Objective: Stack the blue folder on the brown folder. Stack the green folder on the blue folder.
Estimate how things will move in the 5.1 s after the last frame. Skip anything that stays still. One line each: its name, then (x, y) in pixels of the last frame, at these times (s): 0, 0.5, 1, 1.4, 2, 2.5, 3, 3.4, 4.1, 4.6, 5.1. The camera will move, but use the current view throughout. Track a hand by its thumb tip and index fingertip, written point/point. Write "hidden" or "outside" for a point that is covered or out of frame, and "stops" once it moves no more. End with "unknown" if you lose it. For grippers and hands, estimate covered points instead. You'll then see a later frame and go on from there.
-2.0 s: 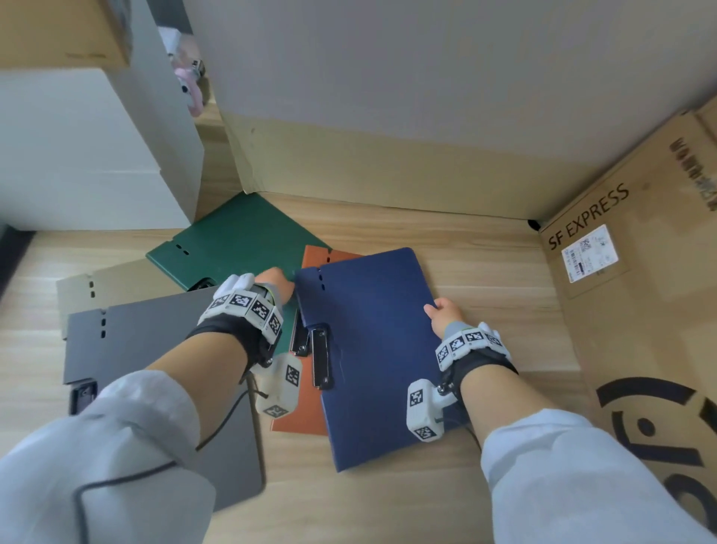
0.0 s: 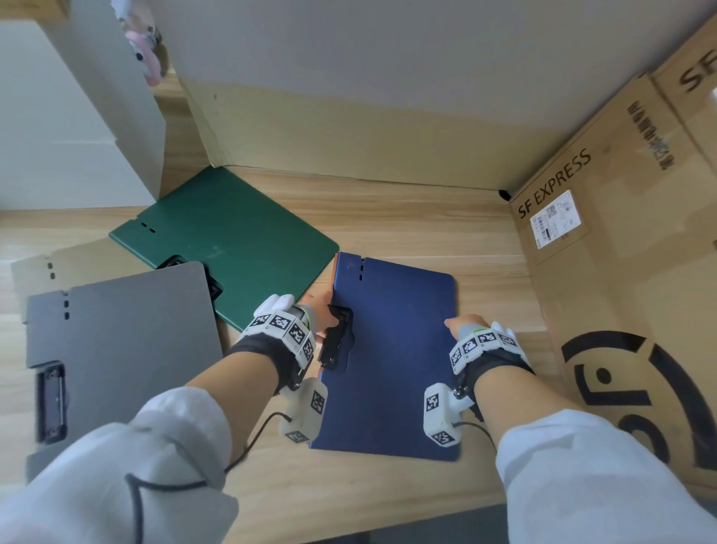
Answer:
blue folder: (392, 353) (380, 368) (368, 383) (368, 383) (368, 383) (368, 383) (368, 383) (368, 383) (368, 383) (368, 383) hidden
green folder: (230, 241) (230, 241) (230, 241) (230, 241) (167, 231) (179, 210) (188, 227) (232, 273) (392, 361) (370, 337) (336, 299)

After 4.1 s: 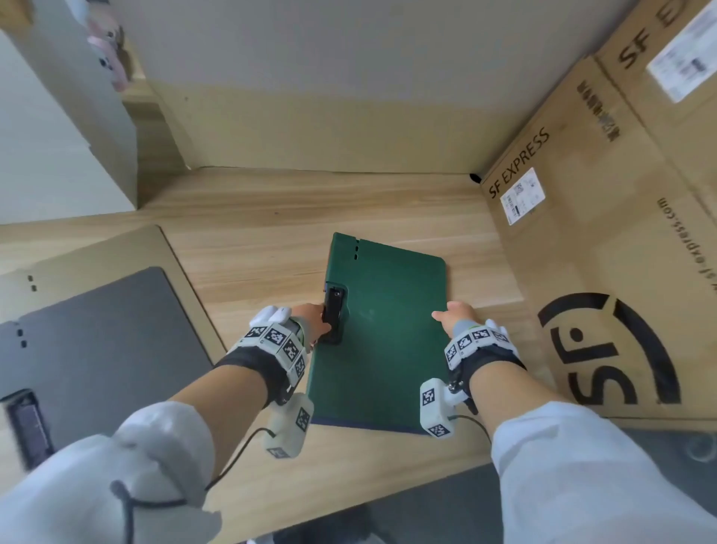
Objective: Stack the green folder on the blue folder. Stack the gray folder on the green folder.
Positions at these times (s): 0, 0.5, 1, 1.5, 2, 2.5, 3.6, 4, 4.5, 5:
green folder: (381, 334) (359, 315) (324, 283) (324, 283) (324, 283) (324, 283) (324, 283) (324, 283) (324, 283) (284, 238)
gray folder: (106, 353) (106, 353) (106, 353) (106, 353) (112, 372) (115, 322) (201, 281) (332, 291) (351, 298) (350, 294)
left hand: (326, 324)/(325, 319) (294, 303)/(292, 302) (276, 302)/(263, 284) (86, 351)/(37, 342) (38, 366)/(5, 371) (50, 340)/(27, 344) (143, 279)/(137, 309) (288, 281)/(272, 298) (293, 282)/(283, 271) (293, 293)/(276, 274)
right hand: (437, 314)/(450, 308) (409, 304)/(422, 291) (370, 277)/(370, 259) (230, 298)/(212, 300) (201, 318)/(203, 312) (204, 298)/(207, 289) (259, 253)/(264, 237) (390, 274)/(396, 262) (398, 297)/(410, 285) (388, 268)/(405, 288)

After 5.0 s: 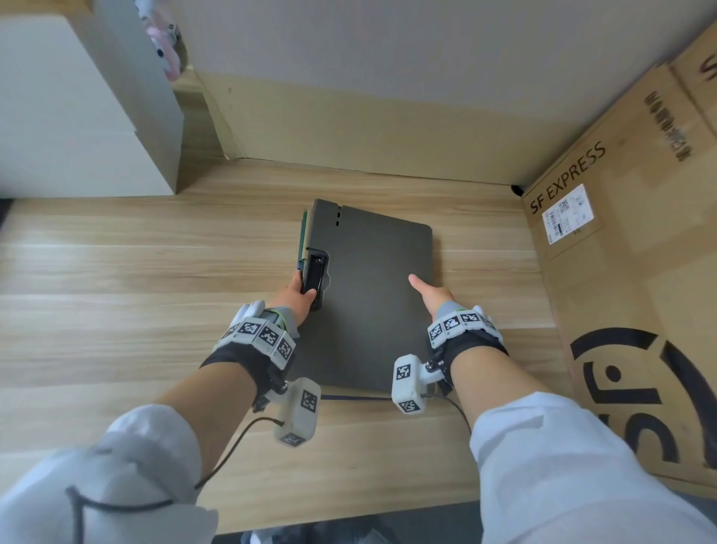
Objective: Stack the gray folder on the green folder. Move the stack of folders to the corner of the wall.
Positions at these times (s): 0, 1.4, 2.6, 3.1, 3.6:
green folder: (303, 233) (282, 133) hidden hidden hidden
gray folder: (367, 297) (300, 212) (390, 271) (482, 233) (494, 230)
left hand: (310, 290)/(296, 268) (270, 252)/(243, 225) (376, 266)/(343, 281) (462, 238)/(427, 256) (481, 237)/(434, 252)
right hand: (409, 274)/(426, 296) (345, 245)/(362, 221) (434, 263)/(453, 275) (529, 229)/(539, 234) (521, 235)/(538, 237)

